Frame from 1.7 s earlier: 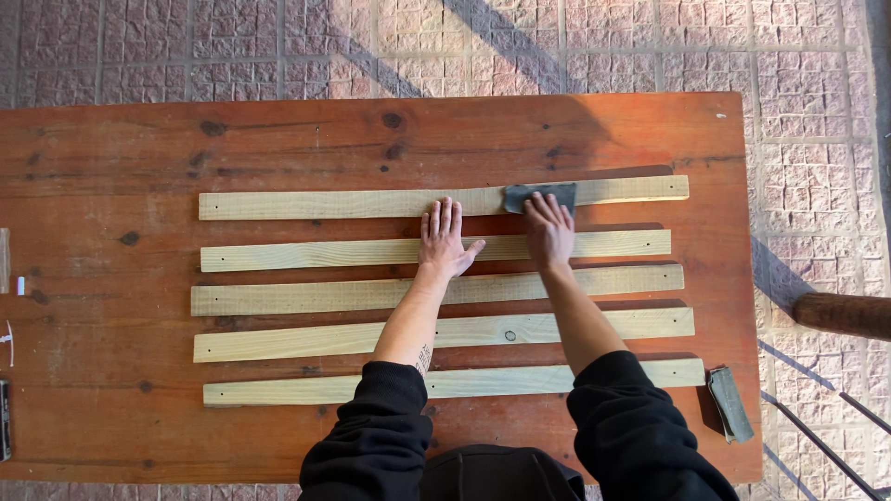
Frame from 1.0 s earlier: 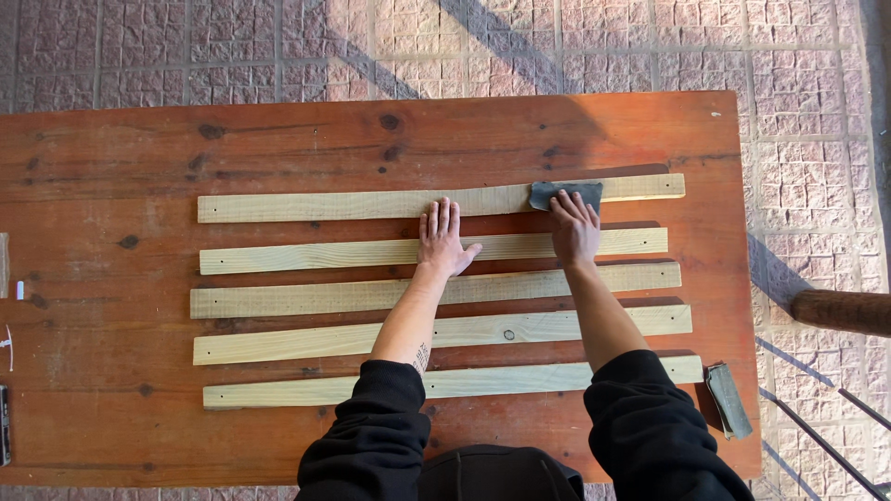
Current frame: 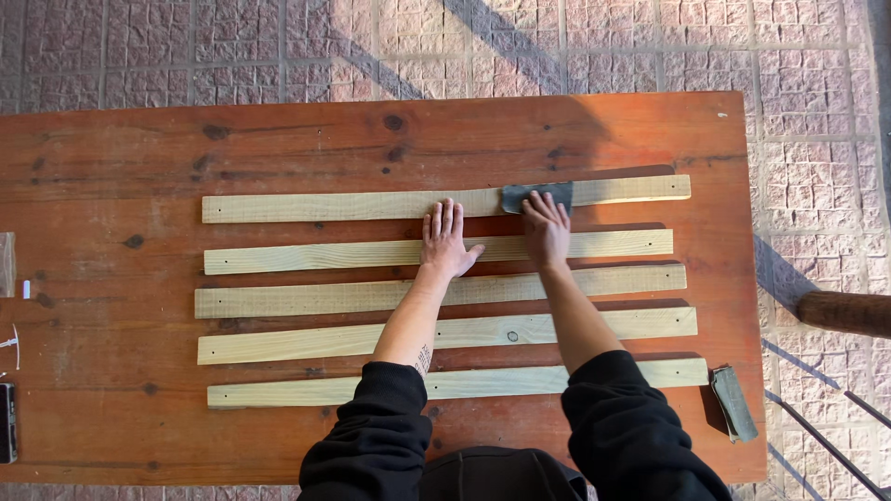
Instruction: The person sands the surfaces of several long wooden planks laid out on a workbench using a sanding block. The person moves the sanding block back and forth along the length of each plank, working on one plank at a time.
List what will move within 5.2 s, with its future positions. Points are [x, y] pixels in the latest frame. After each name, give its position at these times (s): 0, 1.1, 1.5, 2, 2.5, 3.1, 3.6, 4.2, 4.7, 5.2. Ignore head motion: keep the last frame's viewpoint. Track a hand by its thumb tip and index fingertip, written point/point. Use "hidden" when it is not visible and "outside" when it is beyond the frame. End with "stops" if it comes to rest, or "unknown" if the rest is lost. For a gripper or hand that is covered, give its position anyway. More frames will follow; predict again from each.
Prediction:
dark gray sandpaper sheet: [536, 198] [500, 201] [562, 196] [521, 201] [525, 200] [544, 199] [527, 209] [594, 220] [670, 215] [667, 191]
left hand: [483, 249]/[458, 207] [483, 250]/[458, 207] [485, 249]/[458, 207] [484, 249]/[458, 207] [483, 249]/[457, 207] [484, 249]/[457, 207] [481, 259]/[458, 217] [537, 259]/[511, 216] [602, 258]/[572, 219] [591, 232]/[559, 199]
right hand: [524, 216]/[522, 200] [491, 221]/[487, 207] [549, 212]/[548, 197] [514, 220]/[510, 207] [514, 217]/[511, 204] [538, 218]/[533, 201] [525, 226]/[514, 212] [589, 238]/[580, 223] [665, 230]/[656, 217] [662, 207]/[655, 190]

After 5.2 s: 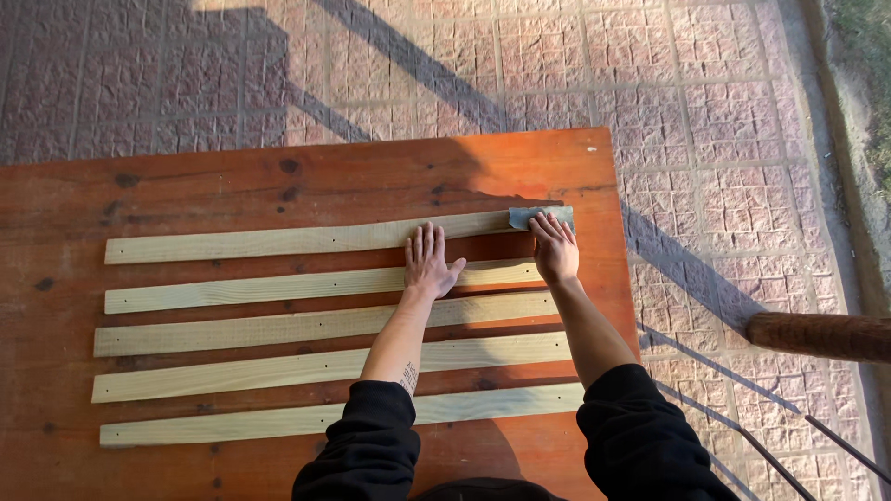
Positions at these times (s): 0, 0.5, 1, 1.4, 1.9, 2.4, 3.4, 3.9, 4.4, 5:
dark gray sandpaper sheet: [540, 218] [478, 225] [544, 219] [476, 223] [552, 220] [484, 224] [524, 222] [485, 225] [553, 220] [501, 224]
right hand: [538, 234]/[529, 218] [477, 246]/[466, 230] [538, 238]/[531, 221] [475, 243]/[465, 227] [545, 236]/[539, 221] [482, 242]/[472, 229] [519, 238]/[510, 226] [480, 243]/[471, 231] [546, 235]/[540, 220] [500, 241]/[490, 227]

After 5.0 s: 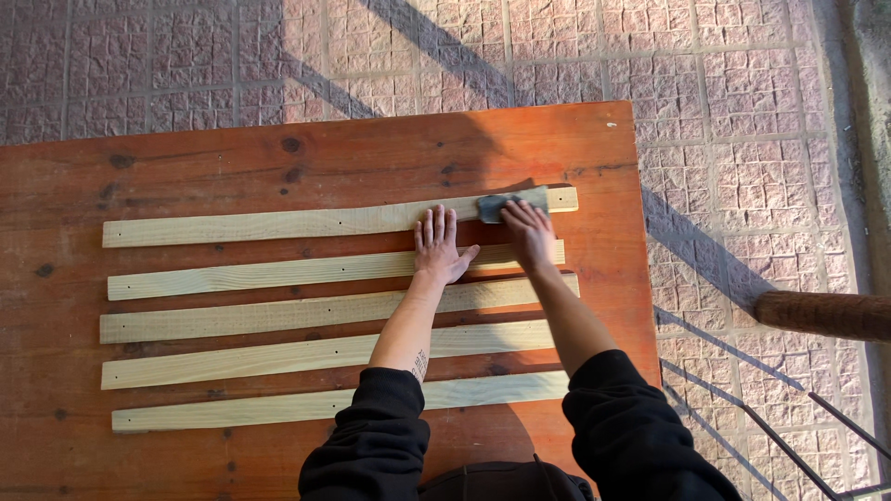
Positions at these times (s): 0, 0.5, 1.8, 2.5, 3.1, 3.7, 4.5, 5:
dark gray sandpaper sheet: [512, 206] [519, 205] [532, 203] [497, 208] [555, 202] [530, 241] [512, 346] [486, 362]
left hand: [480, 248]/[451, 213] [480, 248]/[452, 213] [479, 248]/[452, 213] [480, 248]/[452, 214] [479, 246]/[452, 212] [473, 269]/[449, 230] [454, 372]/[433, 328] [427, 388]/[404, 342]
right hand: [511, 223]/[500, 209] [513, 221]/[505, 207] [528, 221]/[519, 207] [494, 228]/[483, 213] [546, 217]/[539, 203] [529, 258]/[517, 245] [513, 361]/[500, 351] [491, 376]/[477, 368]

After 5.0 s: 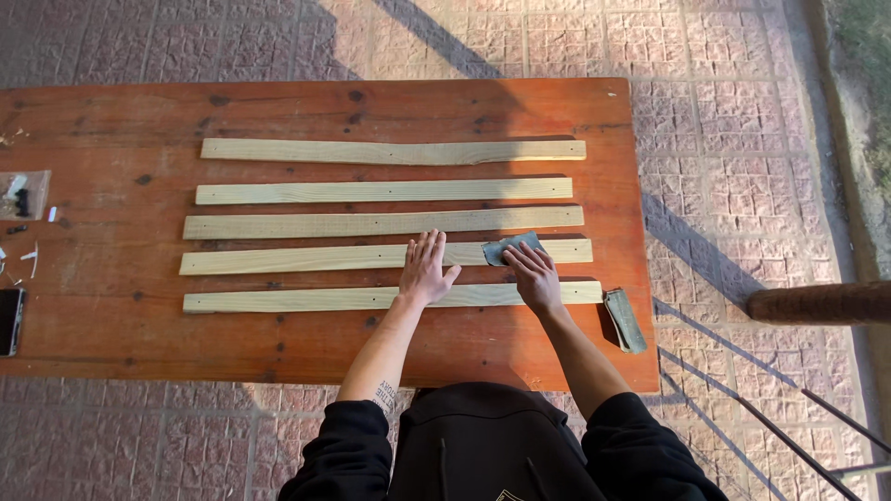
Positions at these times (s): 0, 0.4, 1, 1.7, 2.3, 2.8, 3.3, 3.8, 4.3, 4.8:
dark gray sandpaper sheet: [511, 249] [443, 249] [394, 255] [304, 251] [245, 246] [250, 208] [287, 193] [248, 195] [281, 191] [244, 195]
left hand: [461, 271]/[443, 235] [398, 274]/[385, 238] [357, 289]/[345, 252] [254, 282]/[245, 245] [198, 271]/[192, 236] [211, 224]/[202, 196] [215, 223]/[208, 196] stops
right hand: [514, 263]/[503, 252] [446, 263]/[435, 254] [397, 268]/[386, 259] [308, 265]/[295, 254] [247, 260]/[236, 249] [253, 222]/[241, 212] [283, 209]/[275, 194] [242, 214]/[234, 198] [276, 204]/[272, 193] [239, 210]/[232, 196]

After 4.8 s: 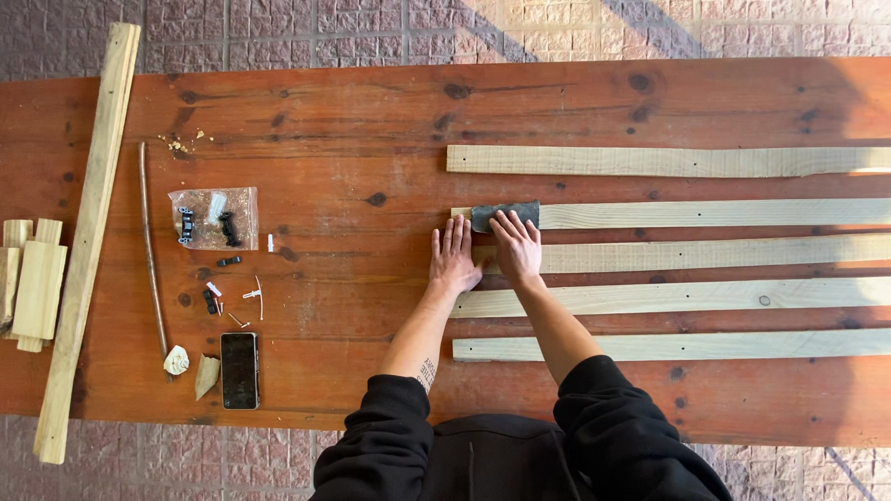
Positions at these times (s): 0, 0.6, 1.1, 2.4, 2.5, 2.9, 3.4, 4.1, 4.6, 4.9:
dark gray sandpaper sheet: [505, 217] [557, 216] [526, 218] [544, 218] [527, 217] [528, 217] [512, 217] [548, 220] [523, 219] [561, 217]
right hand: [498, 235]/[490, 219] [552, 236]/[542, 219] [524, 240]/[512, 223] [536, 235]/[531, 220] [518, 236]/[512, 221] [527, 240]/[514, 223] [502, 241]/[491, 224] [527, 234]/[528, 220] [508, 237]/[503, 223] [541, 231]/[541, 218]

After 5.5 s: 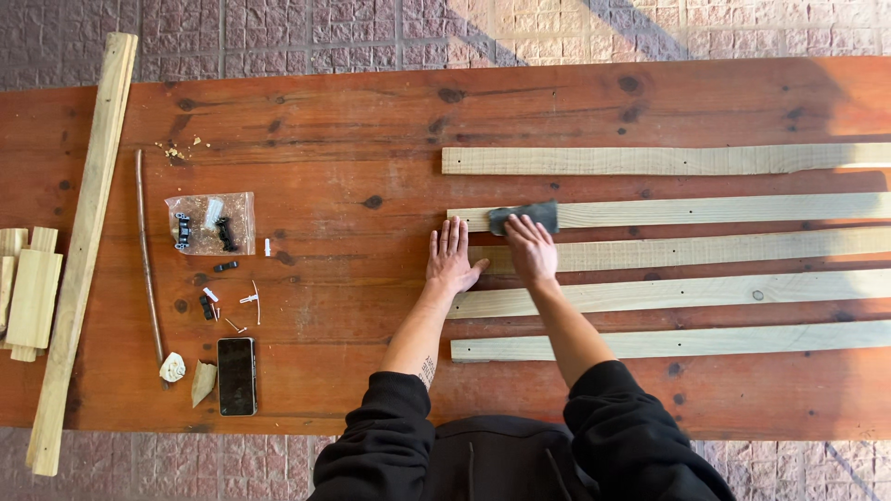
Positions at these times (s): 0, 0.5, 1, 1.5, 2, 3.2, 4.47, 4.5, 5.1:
dark gray sandpaper sheet: [523, 218] [526, 218] [551, 218] [504, 217] [564, 218] [544, 217] [602, 232] [609, 231] [708, 233]
left hand: [489, 262]/[464, 224] [489, 263]/[464, 223] [490, 263]/[465, 224] [487, 265]/[465, 223] [490, 263]/[464, 226] [488, 258]/[464, 224] [543, 267]/[521, 229] [550, 267]/[527, 229] [652, 268]/[627, 229]
right hand: [508, 236]/[504, 223] [509, 235]/[506, 221] [534, 234]/[531, 221] [490, 237]/[485, 224] [543, 230]/[544, 218] [538, 235]/[529, 218] [593, 249]/[586, 233] [600, 249]/[594, 233] [698, 251]/[692, 235]

